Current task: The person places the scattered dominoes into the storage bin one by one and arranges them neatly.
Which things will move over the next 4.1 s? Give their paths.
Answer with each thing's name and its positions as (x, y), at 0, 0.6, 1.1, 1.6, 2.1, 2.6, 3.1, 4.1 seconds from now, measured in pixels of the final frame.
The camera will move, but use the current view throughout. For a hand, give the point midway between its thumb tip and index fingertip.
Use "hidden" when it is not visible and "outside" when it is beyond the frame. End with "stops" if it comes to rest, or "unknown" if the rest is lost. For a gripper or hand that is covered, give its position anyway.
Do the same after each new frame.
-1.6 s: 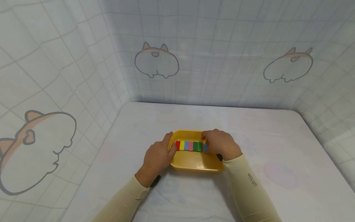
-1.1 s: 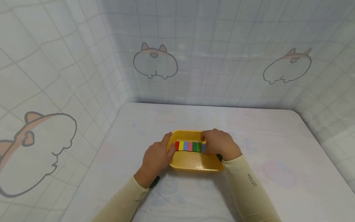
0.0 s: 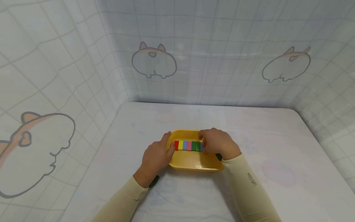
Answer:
right hand: (197, 147) (196, 141) (220, 138) (241, 153) (240, 163) (236, 177) (236, 179) (233, 174)

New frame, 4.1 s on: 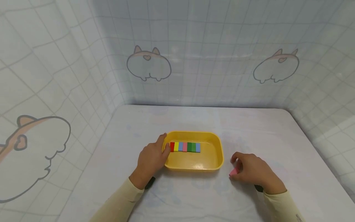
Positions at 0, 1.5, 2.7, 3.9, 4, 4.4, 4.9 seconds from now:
pink domino: (234, 173) (232, 147) (198, 125) (200, 147) stops
right hand: (227, 172) (226, 147) (192, 124) (194, 146) stops

